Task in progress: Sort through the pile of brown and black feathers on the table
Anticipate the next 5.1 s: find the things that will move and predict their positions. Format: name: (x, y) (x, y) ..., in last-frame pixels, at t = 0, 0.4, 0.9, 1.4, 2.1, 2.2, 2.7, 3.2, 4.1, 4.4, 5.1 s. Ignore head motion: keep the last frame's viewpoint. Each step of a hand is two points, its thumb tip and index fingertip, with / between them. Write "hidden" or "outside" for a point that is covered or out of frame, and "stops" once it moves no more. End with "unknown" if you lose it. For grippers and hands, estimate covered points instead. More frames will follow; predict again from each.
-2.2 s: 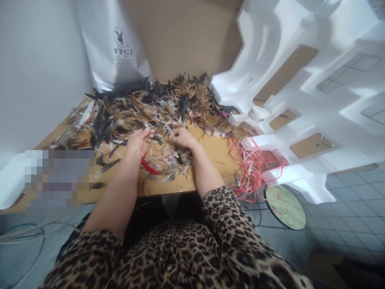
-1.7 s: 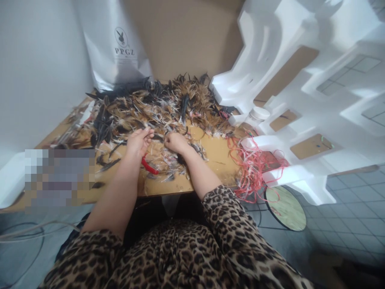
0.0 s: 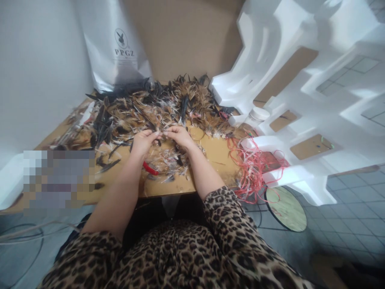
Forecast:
small bunch of brown and black feathers: (156, 131) (158, 132) (157, 131) (145, 130) (131, 128) (132, 127) (140, 125) (146, 128) (140, 127) (141, 126) (148, 128)
short dark feather: hidden hidden hidden hidden hidden hidden hidden hidden (171, 156) (171, 151) (166, 136)
left hand: (160, 133)/(159, 134) (162, 137)/(162, 138) (162, 137)/(161, 139) (149, 129)/(147, 130) (136, 127)/(133, 134) (136, 126)/(133, 134) (145, 126)/(145, 130) (150, 128)/(150, 132) (145, 126)/(144, 130) (146, 126)/(144, 129) (155, 130)/(153, 132)
right hand: (163, 133)/(165, 135) (166, 135)/(166, 136) (166, 133)/(167, 134) (177, 130)/(176, 126) (166, 130)/(168, 132) (165, 132)/(167, 133) (176, 128)/(175, 126) (176, 150)/(180, 150) (175, 156)/(176, 157) (178, 153)/(173, 151) (169, 137)/(169, 137)

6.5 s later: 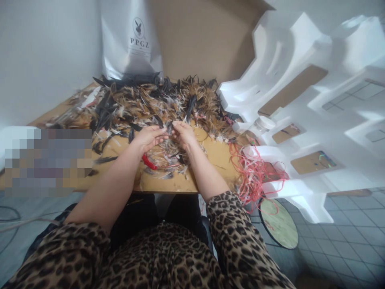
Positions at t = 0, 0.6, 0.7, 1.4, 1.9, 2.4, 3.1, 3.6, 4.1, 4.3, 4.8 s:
small bunch of brown and black feathers: (161, 125) (161, 124) (161, 124) (163, 126) (154, 120) (157, 120) (164, 125) (164, 125) (163, 125) (154, 119) (154, 119)
slender pale brown feather: hidden hidden hidden hidden (171, 133) (174, 121) (168, 130) (168, 128) hidden hidden hidden
left hand: (167, 131)/(166, 131) (165, 129)/(165, 130) (166, 130)/(166, 130) (167, 130)/(166, 131) (158, 123)/(158, 123) (161, 125)/(160, 125) (166, 128)/(165, 128) (166, 128)/(166, 129) (167, 130)/(166, 131) (158, 122)/(159, 125) (159, 123)/(158, 124)
right hand: (172, 123)/(173, 124) (168, 126)/(172, 125) (169, 125)/(174, 123) (169, 125)/(173, 122) (171, 132)/(172, 134) (180, 123)/(179, 125) (168, 130)/(170, 135) (171, 126)/(173, 130) (170, 126)/(169, 127) (172, 129)/(172, 127) (173, 132)/(173, 134)

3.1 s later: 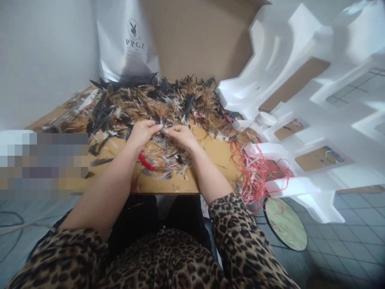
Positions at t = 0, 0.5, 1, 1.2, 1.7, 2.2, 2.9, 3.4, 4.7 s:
small bunch of brown and black feathers: (161, 124) (161, 125) (161, 125) (151, 119) (151, 119) (160, 124) (160, 124) (145, 115) (157, 121)
left hand: (164, 127)/(163, 128) (163, 128)/(163, 128) (164, 129)/(163, 130) (156, 122)/(156, 125) (156, 123)/(155, 124) (164, 129)/(164, 130) (164, 130)/(164, 131) (147, 118)/(147, 119) (159, 127)/(160, 127)
right hand: (165, 130)/(167, 135) (168, 125)/(171, 129) (167, 126)/(167, 127) (170, 128)/(170, 126) (171, 132)/(171, 134) (166, 125)/(169, 130) (166, 127)/(165, 128) (162, 132)/(161, 133) (161, 118)/(163, 121)

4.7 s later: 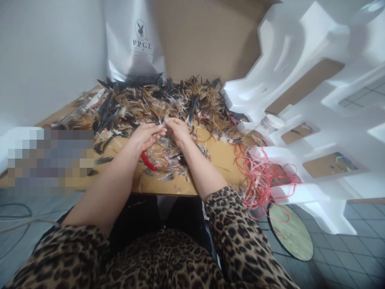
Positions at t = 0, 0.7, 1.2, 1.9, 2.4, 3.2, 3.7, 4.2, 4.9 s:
small bunch of brown and black feathers: (161, 121) (144, 113) (144, 114) (140, 113) (146, 115) (148, 115) (154, 114) (154, 114) (159, 120)
brown feather with pale fluff: hidden hidden hidden hidden (164, 133) (166, 122) (166, 125) (162, 122) (164, 122)
left hand: (163, 127)/(163, 128) (146, 116)/(145, 117) (148, 117)/(146, 118) (142, 115)/(141, 117) (149, 116)/(147, 118) (151, 118)/(149, 119) (156, 120)/(155, 121) (154, 119)/(154, 118) (165, 126)/(165, 127)
right hand: (165, 119)/(166, 122) (165, 130)/(166, 131) (163, 121)/(163, 123) (160, 131)/(158, 131) (166, 135)/(167, 135) (169, 123)/(170, 124) (168, 127)/(169, 127) (163, 122)/(164, 122) (166, 122)/(168, 124)

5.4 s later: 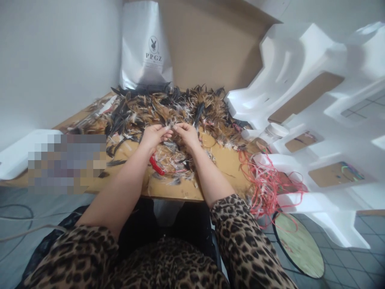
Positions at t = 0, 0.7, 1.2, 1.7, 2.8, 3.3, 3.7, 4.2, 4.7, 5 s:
small bunch of brown and black feathers: (167, 124) (157, 121) (158, 120) (166, 125) (170, 127) (170, 127) (161, 122) (162, 123) (165, 125) (165, 125)
small gray-brown feather: hidden hidden (171, 133) (179, 126) (173, 127) hidden hidden hidden hidden hidden
gray and white feather: hidden hidden hidden hidden hidden hidden (173, 140) (172, 135) (173, 128) (173, 127)
left hand: (171, 127)/(170, 131) (160, 122)/(160, 123) (160, 122)/(160, 123) (168, 128)/(167, 128) (170, 132)/(172, 131) (172, 133)/(172, 134) (164, 126)/(164, 127) (165, 126)/(164, 127) (168, 130)/(167, 130) (167, 129)/(167, 128)
right hand: (175, 127)/(174, 128) (176, 132)/(175, 134) (174, 133)/(173, 136) (187, 125)/(187, 126) (174, 125)/(177, 129) (175, 126)/(176, 129) (176, 142)/(175, 142) (178, 136)/(177, 137) (181, 128)/(178, 128) (182, 128)/(178, 128)

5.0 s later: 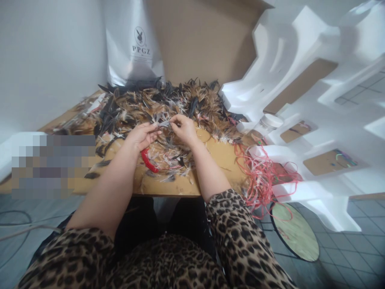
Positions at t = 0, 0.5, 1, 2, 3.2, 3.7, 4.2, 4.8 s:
small bunch of brown and black feathers: (156, 122) (157, 122) (157, 120) (162, 122) (153, 122) (154, 121) (159, 125) (164, 130)
curved black feather: hidden hidden hidden hidden (162, 139) (175, 128) (176, 124) (172, 124)
left hand: (159, 126)/(158, 125) (160, 126)/(159, 126) (159, 124)/(158, 124) (163, 128)/(164, 127) (158, 125)/(158, 126) (158, 125)/(158, 126) (163, 131)/(162, 130) (167, 134)/(169, 133)
right hand: (174, 124)/(170, 124) (173, 124)/(170, 121) (172, 121)/(170, 116) (166, 120)/(169, 125) (166, 138)/(170, 138) (175, 119)/(177, 122) (179, 113)/(179, 116) (176, 113)/(174, 116)

